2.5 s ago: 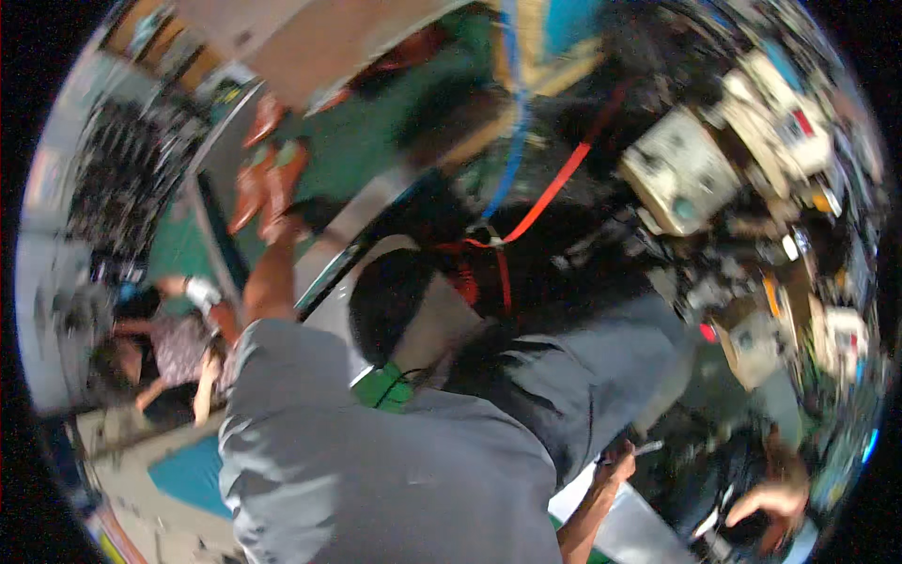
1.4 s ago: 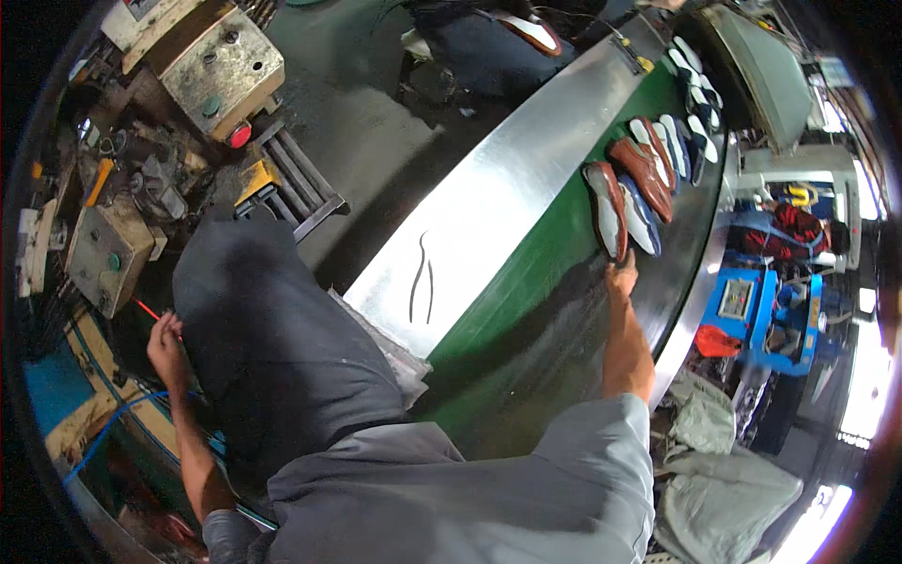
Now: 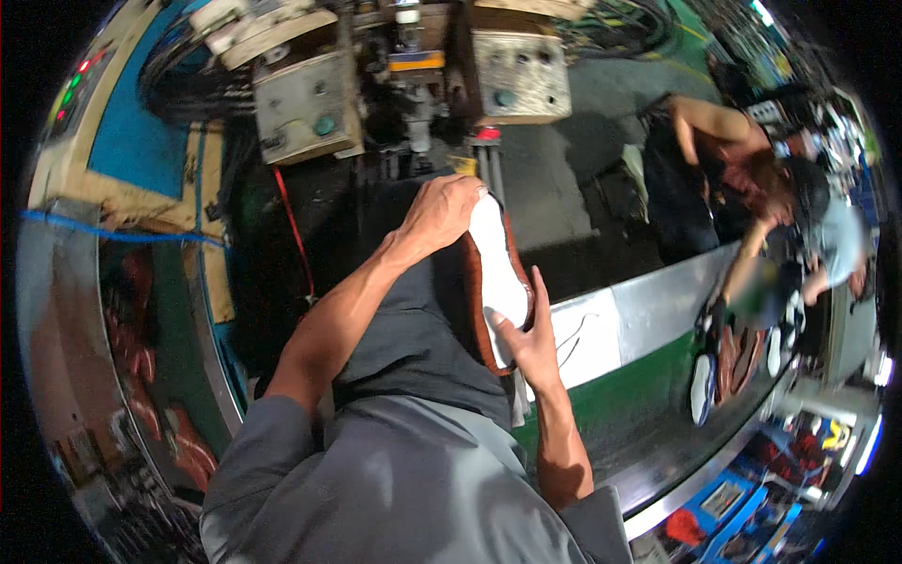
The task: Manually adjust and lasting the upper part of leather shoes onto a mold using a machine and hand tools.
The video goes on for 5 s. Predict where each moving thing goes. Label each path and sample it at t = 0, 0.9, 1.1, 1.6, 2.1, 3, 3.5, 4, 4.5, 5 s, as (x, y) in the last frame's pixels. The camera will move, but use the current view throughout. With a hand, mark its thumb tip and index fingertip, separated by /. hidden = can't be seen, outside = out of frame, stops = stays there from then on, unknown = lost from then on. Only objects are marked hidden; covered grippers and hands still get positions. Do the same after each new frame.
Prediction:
brown leather shoe on last: (496, 279) outside outside outside outside outside outside stops
brown leather shoe on last: (727, 362) (727, 362) (727, 362) (727, 362) (727, 362) (727, 362) (727, 362) (727, 362) (717, 352) (675, 392)
left hand: (483, 197)/(482, 193) (439, 179)/(436, 166) (426, 169)/(422, 158) (400, 180)/(403, 160) (390, 190)/(391, 169) (400, 191)/(400, 175) (388, 181)/(395, 170) (381, 156)/(384, 149) (280, 207)/(286, 202) (377, 175)/(384, 172)
right hand: (492, 320)/(521, 275) (425, 53)/(427, 3) (405, 42)/outside (398, 58)/(402, 9) (380, 48)/outside outside (551, 362)/(570, 346) (564, 440)/(563, 447) (675, 371)/(680, 377) (606, 409)/(621, 419)

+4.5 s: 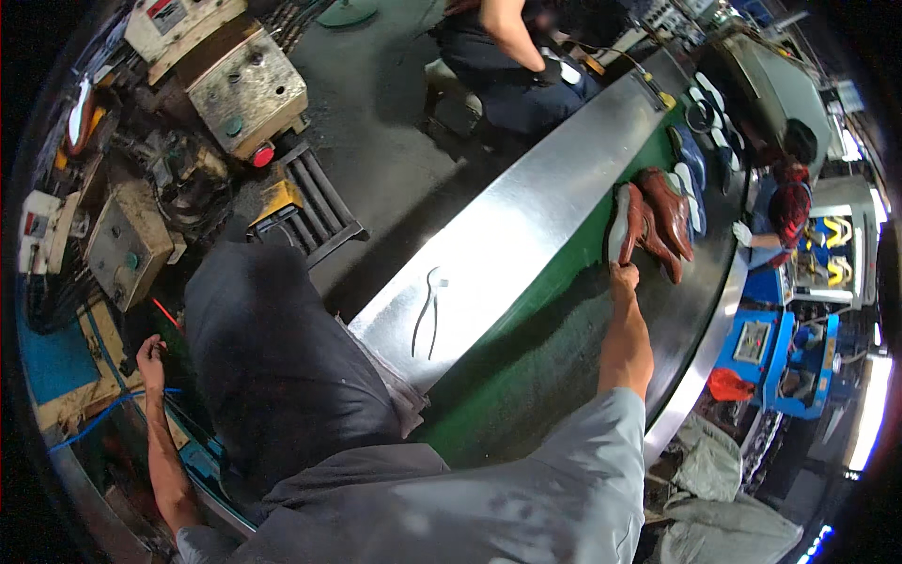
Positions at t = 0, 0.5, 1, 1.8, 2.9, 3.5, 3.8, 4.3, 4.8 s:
brown leather shoe on last: (79, 116) (79, 116) (79, 116) (79, 116) (79, 116) (81, 193) (89, 305) (166, 367) (119, 316)
brown leather shoe on last: (623, 226) (565, 318) (359, 341) (208, 371) (172, 341) (67, 179) (81, 151) (88, 161) (83, 134)
left hand: (154, 339)/(157, 332) (183, 273)/(190, 264) (335, 261)/(333, 221) (215, 284)/(213, 269) (209, 247)/(213, 232) (78, 200)/(85, 172) (96, 327)/(110, 287) (177, 374)/(173, 345) (143, 348)/(129, 314)
right hand: (610, 259)/(620, 261) (541, 345)/(569, 344) (416, 334)/(438, 316) (232, 291)/(240, 264) (278, 377)/(244, 341) (130, 213)/(98, 182) (111, 183)/(92, 154) (119, 201)/(96, 172) (100, 172)/(84, 144)

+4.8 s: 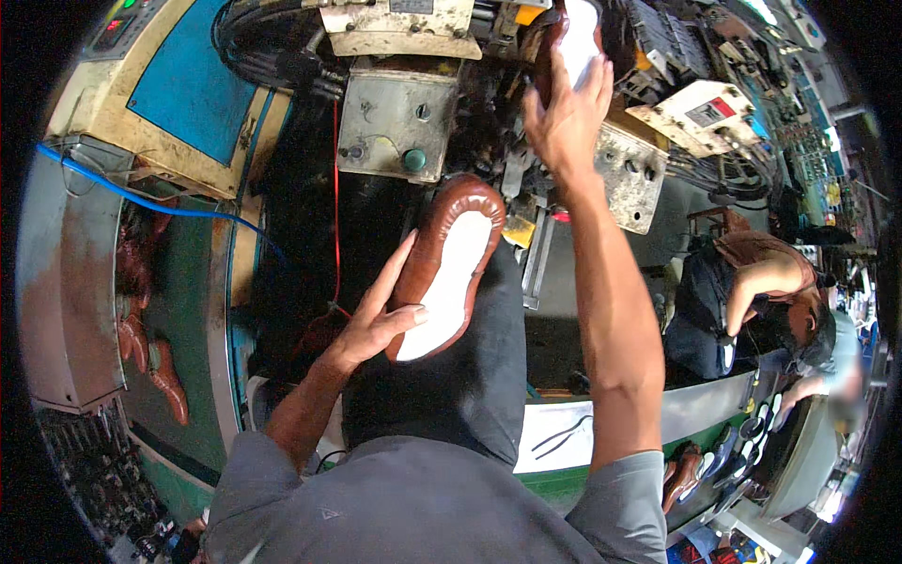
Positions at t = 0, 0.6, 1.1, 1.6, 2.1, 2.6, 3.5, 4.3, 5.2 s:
brown leather shoe on last: (447, 268) (485, 241) (495, 318) (388, 369) (181, 344) (177, 357) stops
brown leather shoe on last: (575, 45) hidden hidden (596, 38) stops
brown leather shoe on last: (658, 493) (658, 493) (658, 493) (658, 493) (658, 493) (658, 493) (658, 493) (656, 488) (616, 482)
left hand: (424, 310)/(413, 238) (452, 287)/(443, 223) (469, 349)/(460, 261) (403, 348)/(370, 266) (212, 350)/(182, 331) (203, 307)/(200, 310) (507, 302)/(521, 301) (386, 234)/(397, 237) (586, 354)/(592, 352)
right hand: (530, 90)/(557, 45) (556, 35)/outside (518, 266)/(534, 221) (410, 372)/(442, 316) (514, 346)/(513, 332) (528, 367)/(528, 352) (530, 523)/(529, 528) (631, 489)/(652, 496) (553, 487)/(578, 479)

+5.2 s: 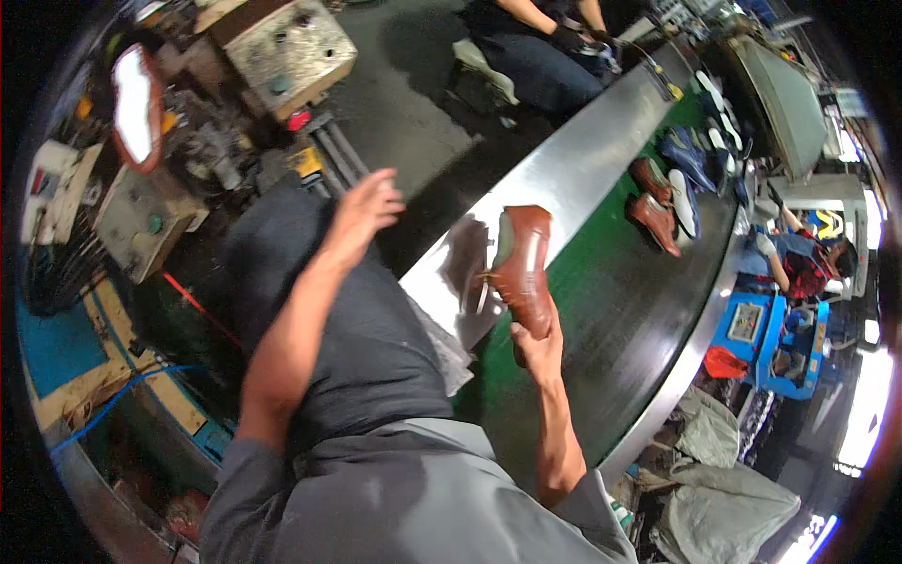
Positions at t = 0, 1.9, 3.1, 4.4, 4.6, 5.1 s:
brown leather shoe on last: (137, 107) (137, 107) (137, 107) (125, 90) (121, 77) hidden
brown leather shoe on last: (521, 268) (304, 307) (200, 221) (159, 280) (155, 257) (155, 238)
left hand: (381, 187)/(395, 179) (301, 254)/(299, 229) (150, 138)/(146, 135) (179, 300)/(187, 266) (188, 285)/(178, 258) (221, 281)/(190, 243)
right hand: (517, 327)/(541, 296) (329, 240)/(326, 221) (333, 283)/(302, 236) (142, 141)/(122, 106) (123, 110)/(106, 83) (108, 83)/(102, 56)

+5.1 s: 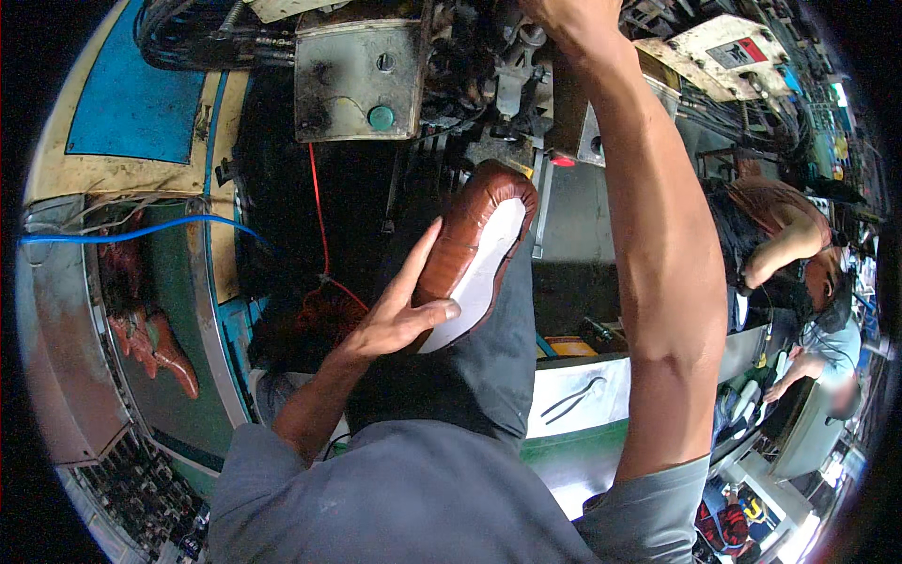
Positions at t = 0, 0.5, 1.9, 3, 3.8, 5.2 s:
brown leather shoe on last: (474, 257) (473, 317) (466, 323) (466, 326) (467, 325) (539, 385)
metal lasting pliers: (572, 398) (572, 398) (517, 298) (550, 296) (539, 273) (598, 402)
left hand: (457, 310)/(438, 221) (466, 352)/(450, 287) (485, 297)/(484, 242) (494, 266)/(491, 245) (488, 299)/(486, 238) (541, 395)/(559, 361)
right hand: outside (601, 337)/(623, 333) (512, 318)/(517, 336) (544, 310)/(551, 317) (523, 289)/(532, 295) (598, 412)/(571, 422)

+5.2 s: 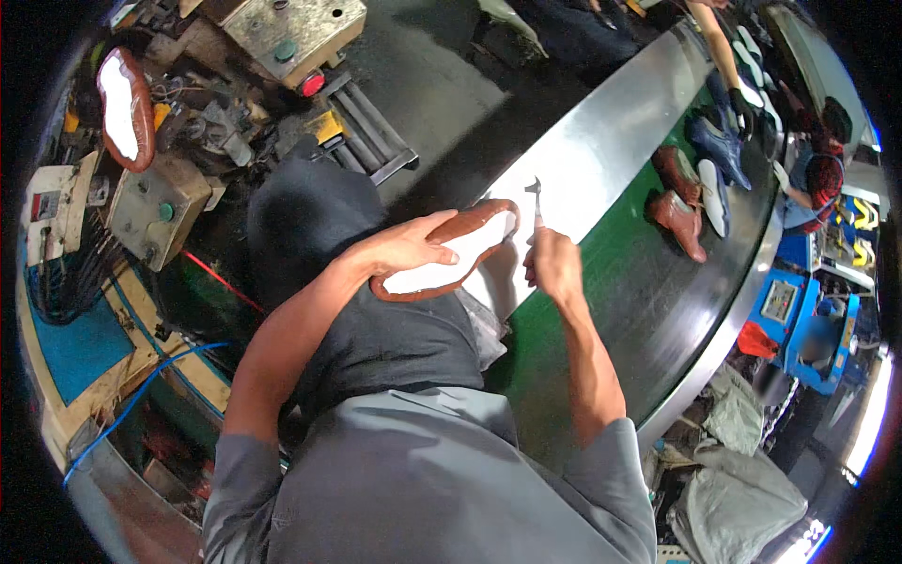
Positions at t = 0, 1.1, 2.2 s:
metal lasting pliers: (537, 211) (537, 245) (526, 227)
right hand: (541, 221)/(530, 256) (545, 225)/(523, 247) (525, 258)/(537, 246)

